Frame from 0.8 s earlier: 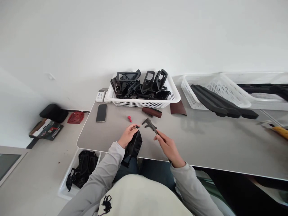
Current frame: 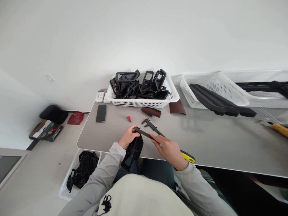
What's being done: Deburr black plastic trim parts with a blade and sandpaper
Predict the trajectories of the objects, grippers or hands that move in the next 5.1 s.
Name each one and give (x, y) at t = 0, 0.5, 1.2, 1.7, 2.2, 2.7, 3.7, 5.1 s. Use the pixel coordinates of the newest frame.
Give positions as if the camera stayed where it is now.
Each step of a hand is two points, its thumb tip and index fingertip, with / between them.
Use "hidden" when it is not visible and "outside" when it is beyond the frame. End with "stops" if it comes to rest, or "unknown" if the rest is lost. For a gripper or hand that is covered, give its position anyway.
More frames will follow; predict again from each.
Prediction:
black plastic trim part: (133, 149) (137, 149) (142, 143) (140, 142) (134, 147) (134, 146) (139, 141) (139, 138)
flat file with yellow-black handle: (165, 145) (156, 149) (154, 144) (157, 147) (170, 141) (175, 140) (151, 146) (160, 145)
left hand: (140, 135)/(140, 129) (137, 123)/(138, 126) (136, 125)/(138, 126) (136, 126)/(138, 130) (141, 139)/(142, 134) (140, 138)/(141, 134) (135, 123)/(135, 128) (133, 125)/(134, 129)
right hand: (153, 139)/(149, 134) (148, 138)/(146, 135) (147, 133)/(147, 133) (152, 130)/(148, 133) (155, 137)/(150, 134) (156, 136)/(152, 133) (144, 137)/(143, 135) (149, 138)/(145, 132)

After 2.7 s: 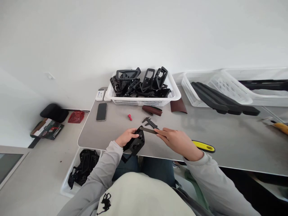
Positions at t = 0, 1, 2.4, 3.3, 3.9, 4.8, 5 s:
black plastic trim part: (134, 145) (139, 139) stops
flat file with yellow-black handle: (176, 139) (152, 144) (161, 143) (162, 144) (164, 143) (166, 145) (168, 146)
left hand: (141, 136)/(142, 132) (135, 122)/(136, 126) (133, 123)/(134, 127) (134, 123)/(135, 127) (140, 125)/(137, 126) (141, 130)/(136, 126) (141, 130)/(136, 126)
right hand: (157, 135)/(153, 131) (145, 135)/(143, 134) (149, 137)/(145, 131) (150, 137)/(147, 131) (155, 135)/(152, 130) stops

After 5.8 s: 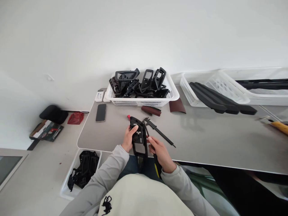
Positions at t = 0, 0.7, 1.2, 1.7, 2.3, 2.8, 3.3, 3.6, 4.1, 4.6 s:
black plastic trim part: (139, 137) (141, 133) (144, 131) (145, 135) (146, 134) (144, 133) (138, 127) (132, 124) (131, 123) (128, 123)
flat file with yellow-black handle: (153, 149) (152, 144) (155, 144) (157, 145) (157, 144) (156, 143) (161, 142) (160, 144) (162, 149) (162, 148)
left hand: (138, 126)/(137, 127) (144, 132)/(139, 126) (137, 126)/(141, 132) (118, 120)/(115, 116) (106, 111)/(100, 110) (141, 132)/(143, 137) (140, 129)/(141, 130) (138, 128)/(140, 127) (137, 127)/(139, 127) (133, 126)/(136, 125)
right hand: (148, 137)/(144, 138) (145, 135)/(143, 133) (150, 134)/(147, 134) (151, 137)/(147, 133) (151, 135)/(148, 131) (149, 134)/(146, 131) (159, 128)/(152, 128) (154, 136)/(151, 130) (151, 141)/(147, 134) (154, 140)/(150, 133)

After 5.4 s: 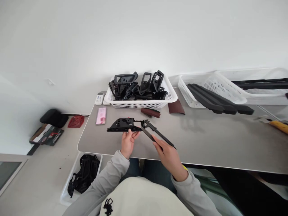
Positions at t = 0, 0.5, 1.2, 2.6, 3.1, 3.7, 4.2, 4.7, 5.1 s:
black plastic trim part: (126, 125) (137, 128) (135, 128) (138, 127) (138, 127) (135, 122) (132, 120) stops
flat file with yellow-black handle: (165, 151) (157, 143) (152, 144) (154, 146) (152, 147) (154, 150) (155, 156) (152, 157) (156, 155)
left hand: (131, 127)/(134, 127) (135, 128)/(138, 130) (143, 131)/(141, 131) (139, 128)/(138, 128) (140, 131)/(138, 132) (135, 129)/(139, 127) (135, 129)/(138, 126) (133, 128)/(135, 125) (135, 128)/(132, 128)
right hand: (153, 143)/(150, 135) (154, 133)/(150, 125) (148, 136)/(143, 130) (150, 134)/(145, 130) (148, 135)/(144, 133) (150, 145)/(146, 135) (148, 148)/(143, 137) (146, 149)/(141, 139) (153, 145)/(148, 134)

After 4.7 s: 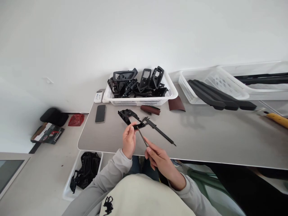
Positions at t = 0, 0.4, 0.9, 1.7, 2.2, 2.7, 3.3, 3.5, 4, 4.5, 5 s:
black plastic trim part: (131, 118) (132, 119) (131, 120) (130, 119) (138, 122) (144, 123) (134, 120) (132, 119) (131, 118) (134, 118) (140, 123)
flat file with yellow-black handle: (152, 154) (156, 152) (159, 151) (167, 149) (155, 148) (152, 142) (153, 152) (155, 155) (156, 157) (156, 154) (160, 152)
left hand: (132, 126)/(135, 123) (135, 126)/(132, 126) (136, 128)/(130, 127) (144, 133)/(134, 127) (138, 127)/(133, 127) (143, 132)/(136, 126) (135, 128)/(129, 127) (134, 127)/(129, 127) (134, 127)/(129, 128) (136, 129)/(126, 128) (133, 132)/(128, 124)
right hand: (146, 147)/(141, 136) (153, 143)/(148, 131) (152, 144)/(148, 134) (158, 145)/(150, 135) (151, 139)/(147, 128) (148, 133)/(143, 127) (148, 141)/(143, 131) (145, 144)/(140, 135) (146, 145)/(141, 136) (150, 143)/(144, 133) (148, 144)/(143, 134)

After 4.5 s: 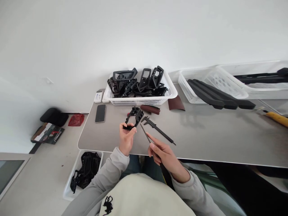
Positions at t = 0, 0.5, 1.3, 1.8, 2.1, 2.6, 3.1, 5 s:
black plastic trim part: (134, 118) (140, 123) (139, 124) (145, 124) (149, 122) (140, 116) (140, 116) (136, 125)
flat file with yellow-black handle: (156, 153) (159, 151) (159, 153) (154, 144) (156, 142) (164, 150) (163, 151) hidden
left hand: (136, 128)/(126, 127) (133, 132)/(128, 124) (132, 126)/(127, 126) (137, 132)/(131, 123) (140, 130)/(133, 123) (135, 129)/(127, 123) (135, 128)/(128, 123) (138, 125)/(138, 127)
right hand: (150, 142)/(144, 133) (148, 143)/(143, 133) (148, 146)/(141, 136) (152, 135)/(147, 127) (153, 133)/(147, 132) (151, 141)/(146, 131) (152, 142)/(146, 133) unknown

